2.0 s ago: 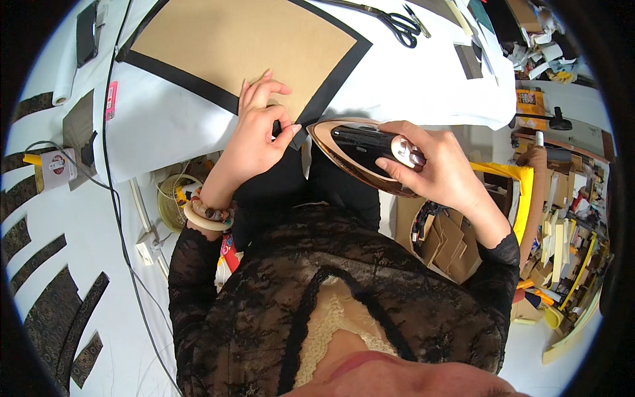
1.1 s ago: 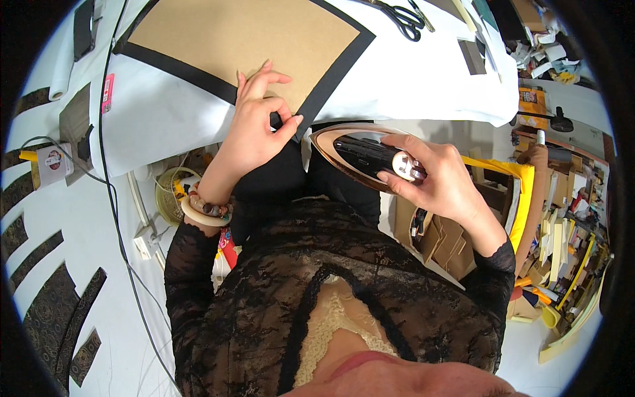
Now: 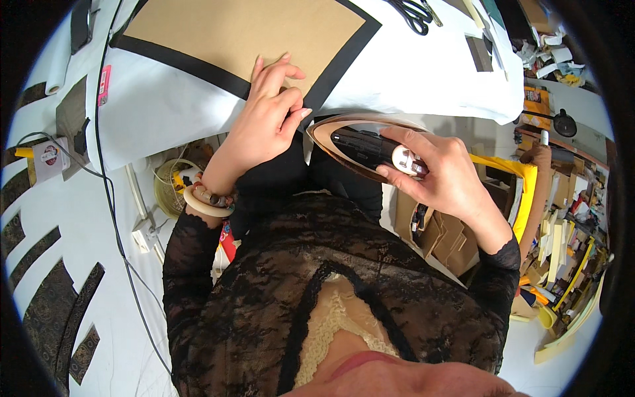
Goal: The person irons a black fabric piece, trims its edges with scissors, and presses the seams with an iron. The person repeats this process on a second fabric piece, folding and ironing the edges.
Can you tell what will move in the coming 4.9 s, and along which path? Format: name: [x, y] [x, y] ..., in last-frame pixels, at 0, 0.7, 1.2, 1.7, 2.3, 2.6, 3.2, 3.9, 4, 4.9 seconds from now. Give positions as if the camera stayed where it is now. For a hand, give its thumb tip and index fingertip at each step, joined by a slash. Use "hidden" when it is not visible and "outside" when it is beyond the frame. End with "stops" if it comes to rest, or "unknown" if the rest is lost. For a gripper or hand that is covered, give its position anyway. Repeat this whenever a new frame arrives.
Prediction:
black and copper cordless iron: [369, 152] [361, 140] [388, 127] [380, 106] [380, 80] [374, 78] [335, 60] [331, 69] [351, 48] [512, 56]
black fabric panel with tan backing: [248, 32] [244, 31] [244, 20] [248, 16] [246, 12] [240, 13] [239, 16] [237, 15] [233, 12] [252, 8]
left hand: [305, 108]/[292, 111] [302, 105]/[292, 109] [313, 90]/[299, 95] [310, 91]/[301, 94] [307, 88]/[299, 88] [298, 73]/[301, 63] [239, 48]/[243, 27] [242, 73]/[257, 44] [239, 72]/[250, 40] [293, 106]/[315, 88]
right hand: [388, 171]/[389, 134] [375, 161]/[377, 130] [406, 140]/[409, 113] [394, 128]/[393, 95] [394, 112]/[384, 79] [393, 108]/[379, 72] [354, 76]/[357, 45] [324, 63]/[336, 36] [325, 34]/[344, 10] [496, 42]/[506, 41]

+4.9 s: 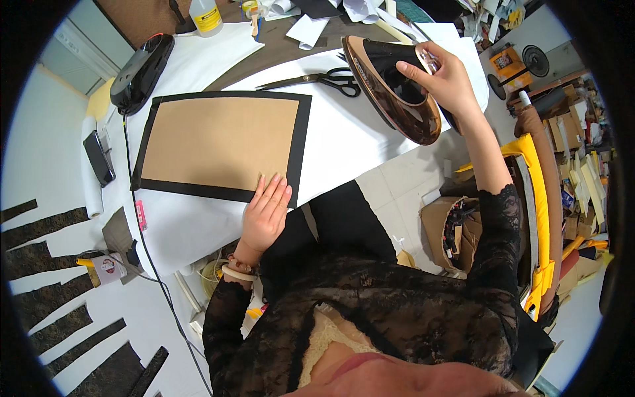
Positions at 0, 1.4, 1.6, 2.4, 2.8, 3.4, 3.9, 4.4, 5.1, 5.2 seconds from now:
black and copper cordless iron: [395, 87] [125, 59] [129, 52] stops
black fabric panel with tan backing: [222, 144] [207, 145] [204, 147] [191, 61] [215, 134] [68, 220] [78, 186] [139, 146] [173, 132] [173, 133]
pink lighter: [141, 214] [141, 214] [141, 214] [141, 214] [141, 214] hidden hidden [372, 108] [364, 141] [365, 139]
left hand: [281, 205]/[290, 187] [283, 201]/[285, 173] [284, 196]/[284, 175] [349, 21]/[329, 14] [214, 233]/[252, 210] [117, 234]/[108, 213] [129, 223]/[93, 186] [176, 160]/[175, 135] [200, 137]/[207, 119] [201, 137]/[208, 119]
right hand: [399, 68]/[414, 53] [155, 56]/[144, 53] [220, 71]/[225, 66] [299, 129]/[299, 115] [355, 110]/[339, 98] [176, 189]/[170, 169] [175, 175]/[164, 162] [344, 98]/[340, 139] [368, 93]/[351, 164] [372, 91]/[354, 160]

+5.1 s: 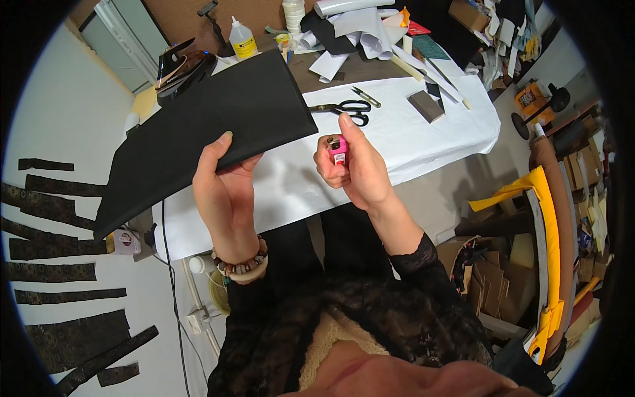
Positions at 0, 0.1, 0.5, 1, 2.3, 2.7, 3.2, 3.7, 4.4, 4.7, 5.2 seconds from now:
black fabric panel with tan backing: [203, 129] [204, 130] [205, 137] [208, 139] [186, 152] [182, 154] [182, 156] [181, 157] [182, 153] [189, 143] [213, 147]
pink lighter: [338, 151] [339, 149] [319, 156] [327, 154] stops
large black tailor's scissors: [336, 108] [336, 108] [336, 108] [336, 108] [354, 134] [344, 132] [342, 133] [343, 133] [367, 127] [381, 117] [402, 84]
left hand: [220, 135]/[228, 124] [221, 135]/[228, 125] [218, 135]/[223, 124] [220, 134]/[229, 125] [190, 140]/[213, 121] [187, 144]/[209, 124] [188, 145]/[211, 126] [185, 143]/[202, 131] [181, 146]/[198, 129] [187, 162]/[190, 139] [215, 161]/[220, 150]
right hand: [346, 114]/[332, 171] [351, 113]/[335, 168] [314, 154]/[322, 137] [367, 98]/[361, 91] [353, 184]/[377, 153] [350, 181]/[369, 151] [351, 182]/[368, 150] [354, 182]/[369, 153] [357, 185]/[382, 147] [367, 178]/[380, 143] [325, 174]/[362, 132]

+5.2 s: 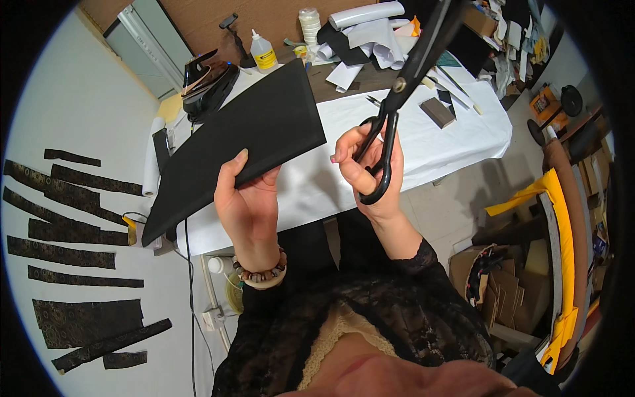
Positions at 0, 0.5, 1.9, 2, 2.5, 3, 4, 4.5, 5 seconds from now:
black fabric panel with tan backing: [236, 142] [223, 158] [248, 132] [255, 141] [264, 136] [303, 150] [262, 136] [236, 130] [237, 124]
large black tailor's scissors: [400, 85] [412, 75] [416, 75] [415, 74] [424, 55] [462, 96] [476, 137] [469, 108] [427, 92]
left hand: [238, 154]/[242, 145] [247, 160]/[253, 150] [239, 215]/[245, 172] [252, 220]/[258, 185] [282, 188]/[285, 166] [305, 198]/[303, 210] [321, 141]/[314, 150] [318, 131]/[298, 140] [322, 134]/[307, 141]
right hand: [333, 166]/[366, 129] [342, 133]/[364, 112] [402, 106]/[393, 111] [390, 122]/[387, 115] [351, 129]/[393, 95] [377, 141]/[415, 101] [401, 191]/[421, 148] [418, 176]/[419, 136] [401, 178]/[389, 132]

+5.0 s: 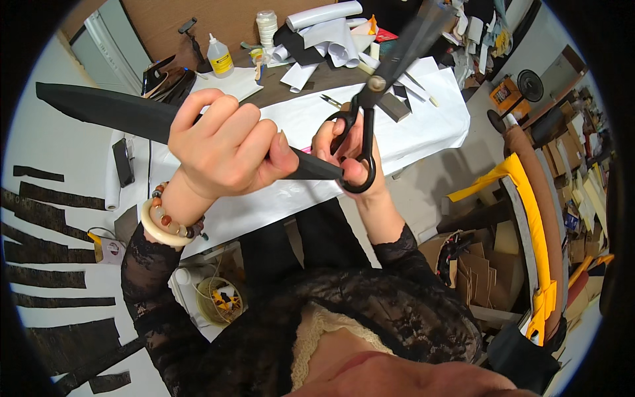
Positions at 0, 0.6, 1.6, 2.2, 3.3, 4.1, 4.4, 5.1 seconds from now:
black fabric panel with tan backing: [189, 127] [191, 191] [178, 225] [172, 224] [165, 225] [172, 219] [180, 190] [179, 133]
pink lighter: [307, 150] [307, 150] [275, 162] [259, 164] [233, 152] [241, 118] [260, 151] [289, 92]
large black tailor's scissors: [377, 84] [335, 115] [343, 118] stops
left hand: [271, 131]/[256, 139] [210, 94]/[188, 117] [230, 139]/[216, 153] [224, 139]/[196, 156] [218, 145]/[199, 170] [207, 119]/[201, 153] [178, 80]/[183, 101] [208, 196]/[250, 189]
right hand: [353, 168]/[340, 125] [335, 139]/[339, 136] [261, 137]/[276, 182] [246, 138]/[267, 183] [219, 161]/[230, 179] [218, 131]/[205, 140] [250, 128]/[227, 146] [252, 90]/[247, 97]

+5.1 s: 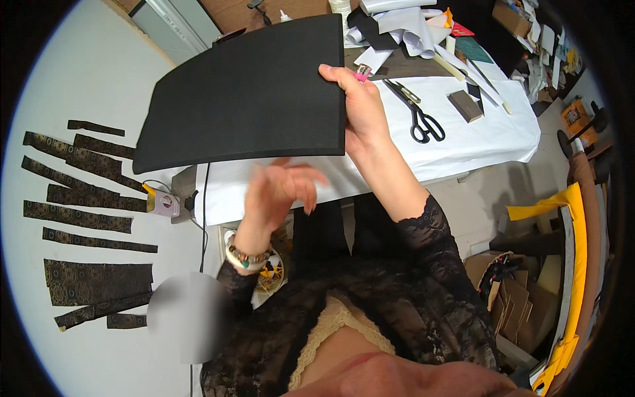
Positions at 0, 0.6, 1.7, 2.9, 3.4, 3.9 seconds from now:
black fabric panel with tan backing: [248, 99] [252, 123] [251, 128] [253, 133] [261, 133] [251, 134]
pink lighter: [362, 73] [354, 143] [340, 137] [356, 106] [335, 133] [363, 117]
left hand: [268, 162]/[312, 162] [270, 121]/[284, 111] [269, 125]/[283, 116] [271, 118]/[287, 108] [269, 120]/[299, 105] [269, 124]/[291, 110]
right hand: [325, 67]/[320, 73] [369, 112]/[359, 158] [349, 112]/[346, 145] [361, 91]/[351, 128] [352, 100]/[336, 145] [375, 100]/[357, 118]

